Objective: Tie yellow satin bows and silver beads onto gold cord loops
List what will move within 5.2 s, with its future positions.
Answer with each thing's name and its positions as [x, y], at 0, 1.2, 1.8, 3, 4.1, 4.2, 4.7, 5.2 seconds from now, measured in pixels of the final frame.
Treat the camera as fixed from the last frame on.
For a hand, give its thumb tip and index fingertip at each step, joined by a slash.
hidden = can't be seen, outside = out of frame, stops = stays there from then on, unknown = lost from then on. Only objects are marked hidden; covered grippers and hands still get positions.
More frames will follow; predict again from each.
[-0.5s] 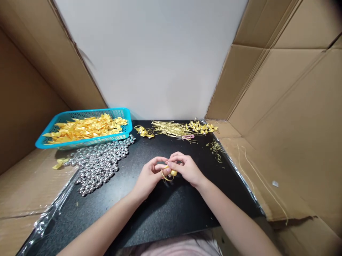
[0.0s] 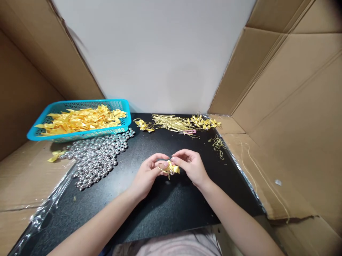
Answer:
left hand: [170, 163]/[168, 161] [171, 165]/[167, 158] [170, 163]/[164, 159] [170, 169]/[169, 175] [164, 163]/[161, 171] [164, 163]/[162, 172] [168, 167]/[164, 176] [168, 168]/[163, 177]
right hand: [171, 160]/[172, 159] [170, 162]/[169, 163] [170, 162]/[171, 164] [170, 164]/[169, 168] [172, 162]/[175, 168] [173, 160]/[175, 165] [176, 156]/[175, 162] [176, 155]/[175, 162]

